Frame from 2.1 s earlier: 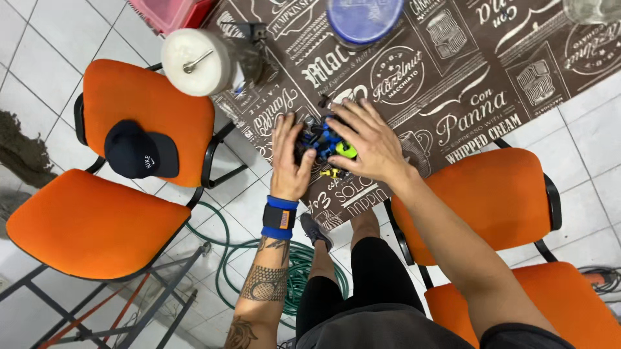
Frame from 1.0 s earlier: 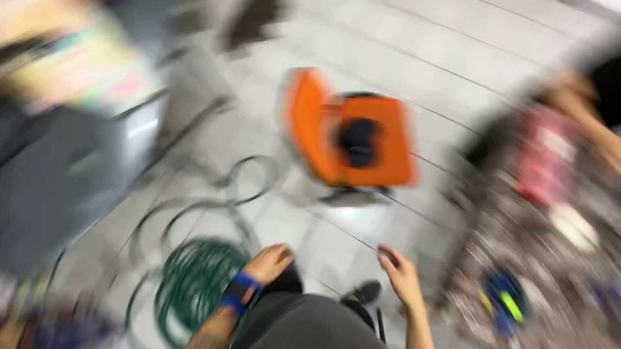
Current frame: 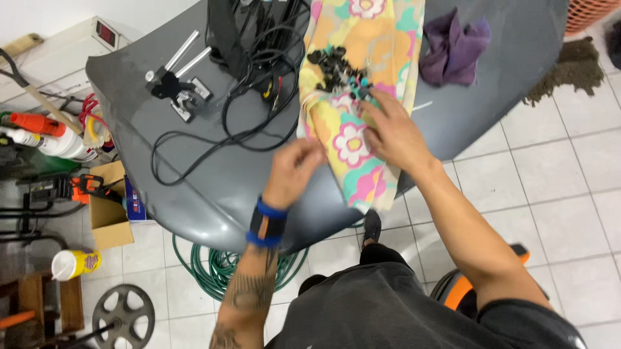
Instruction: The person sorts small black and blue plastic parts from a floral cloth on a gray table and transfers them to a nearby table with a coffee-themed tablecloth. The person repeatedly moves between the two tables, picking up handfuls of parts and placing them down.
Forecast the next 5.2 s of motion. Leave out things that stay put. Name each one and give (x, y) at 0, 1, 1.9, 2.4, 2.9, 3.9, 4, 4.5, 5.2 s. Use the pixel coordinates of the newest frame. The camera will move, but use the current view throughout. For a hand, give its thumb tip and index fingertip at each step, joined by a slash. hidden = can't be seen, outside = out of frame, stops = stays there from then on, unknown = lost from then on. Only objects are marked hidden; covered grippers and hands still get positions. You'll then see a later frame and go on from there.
handful of black plastic knobs: (330, 64) (352, 82) (363, 56) (350, 85) (404, 41) (517, 333) outside outside outside
single black plastic knob: hidden hidden hidden hidden (297, 111) (403, 304) (400, 340) outside outside
left hand: (323, 158)/(324, 153) (339, 121)/(332, 100) (330, 106)/(337, 97) (321, 116)/(326, 115) (295, 118)/(292, 109) (396, 300)/(406, 296) (394, 335)/(405, 334) outside outside
right hand: (369, 139)/(364, 112) (342, 118)/(342, 91) (363, 60)/(355, 57) (342, 86)/(351, 89) (414, 16)/(410, 25) (545, 335)/(532, 330) outside outside outside

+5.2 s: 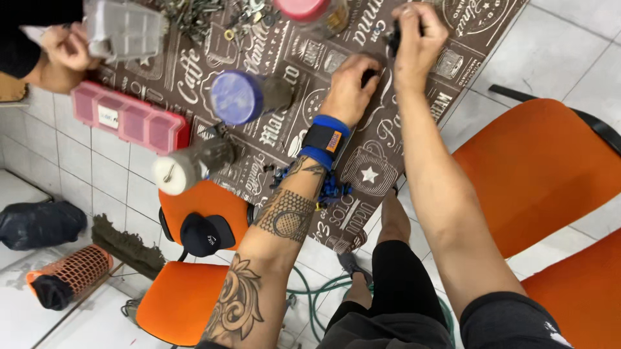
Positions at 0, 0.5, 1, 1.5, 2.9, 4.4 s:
handful of black plastic knobs: (395, 41) (396, 23) (396, 23) hidden hidden hidden
single black plastic knob: (369, 76) (382, 85) (382, 85) hidden hidden hidden
left hand: (381, 78)/(386, 70) (348, 130)/(354, 125) (298, 320)/(301, 310) outside outside outside
right hand: (407, 9)/(393, 13) (446, 4)/outside (420, 64)/(411, 30) (232, 348)/outside outside outside

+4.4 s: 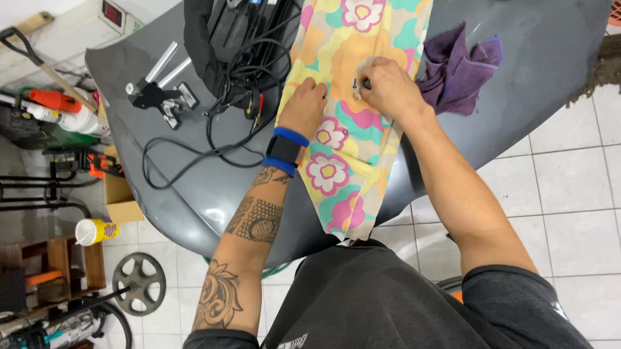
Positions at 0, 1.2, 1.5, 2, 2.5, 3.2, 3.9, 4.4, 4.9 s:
handful of black and teal parts: (368, 83) (364, 77) (401, 55) (402, 89) (377, 103) (304, 122) (294, 167) (266, 226) (268, 247)
few small metal and plastic bits: (356, 91) (356, 91) (356, 91) (356, 91) (356, 91) (356, 91) (357, 96) (375, 208) (389, 298)
left hand: (326, 104)/(323, 101) (317, 132)/(320, 130) (332, 133)/(335, 132) (352, 110)/(353, 107) (317, 110)/(331, 110) (287, 111)/(300, 102) (277, 153)/(289, 150) (248, 211)/(259, 211) (264, 227)/(271, 239)
right hand: (363, 93)/(364, 86) (357, 83)/(354, 81) (381, 57)/(381, 61) (406, 69)/(401, 69) (377, 83)/(372, 82) (283, 119)/(282, 119) (348, 96)/(361, 96) (433, 79)/(444, 107) (390, 280)/(390, 297)

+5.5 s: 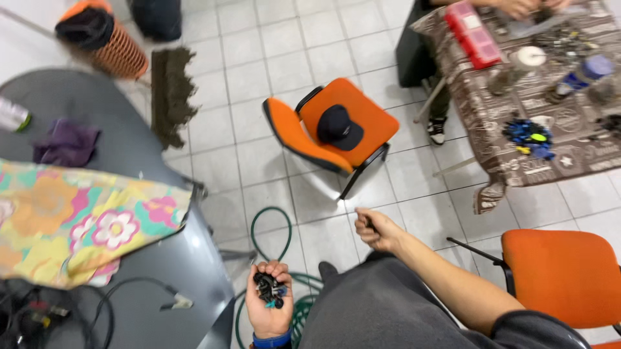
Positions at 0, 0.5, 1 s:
handful of black and teal parts: (270, 289) (433, 227) (522, 158)
few small metal and plastic bits: (368, 223) (483, 265) (572, 315)
left hand: (254, 272)/(262, 277) (427, 206)/(433, 215) (526, 142)/(534, 149)
right hand: (355, 215)/(365, 224) (476, 247)/(477, 256) (573, 301)/(566, 306)

